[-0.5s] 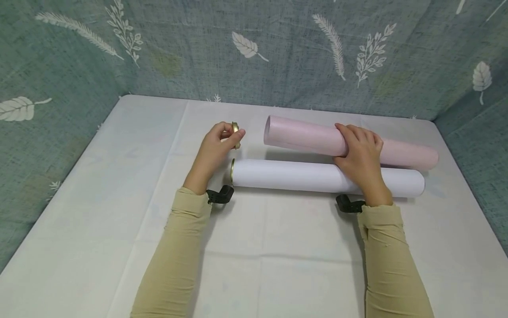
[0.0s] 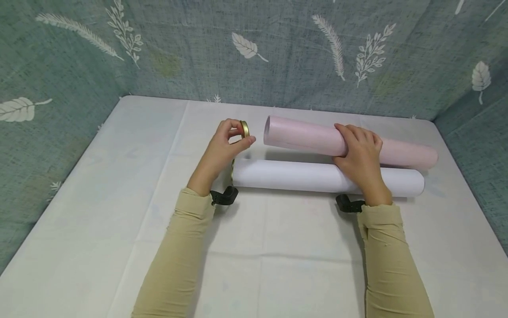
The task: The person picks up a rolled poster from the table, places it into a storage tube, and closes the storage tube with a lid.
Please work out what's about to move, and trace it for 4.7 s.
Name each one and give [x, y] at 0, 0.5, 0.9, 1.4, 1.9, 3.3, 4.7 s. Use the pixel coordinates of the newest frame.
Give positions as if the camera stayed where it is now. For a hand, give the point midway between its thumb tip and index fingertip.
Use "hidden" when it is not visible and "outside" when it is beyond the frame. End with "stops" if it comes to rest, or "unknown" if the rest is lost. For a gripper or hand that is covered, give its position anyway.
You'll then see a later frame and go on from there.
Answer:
gold metal lid: [245, 133] [259, 133] [264, 134] [265, 132] [266, 131] [266, 128] [268, 127]
left hand: [239, 136] [253, 140] [256, 141] stops

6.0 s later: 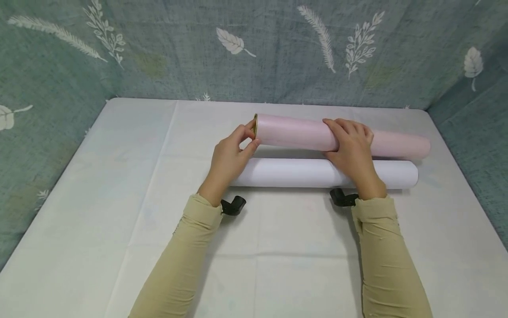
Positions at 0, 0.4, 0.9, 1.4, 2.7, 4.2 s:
pink storage tube: [343, 139] [339, 139] [335, 138] [322, 133] [298, 131] hidden
gold metal lid: [256, 127] [252, 130] [249, 129] [237, 127] [213, 132] hidden
left hand: [248, 140] [248, 141] [245, 141] [233, 139] [209, 138] unknown

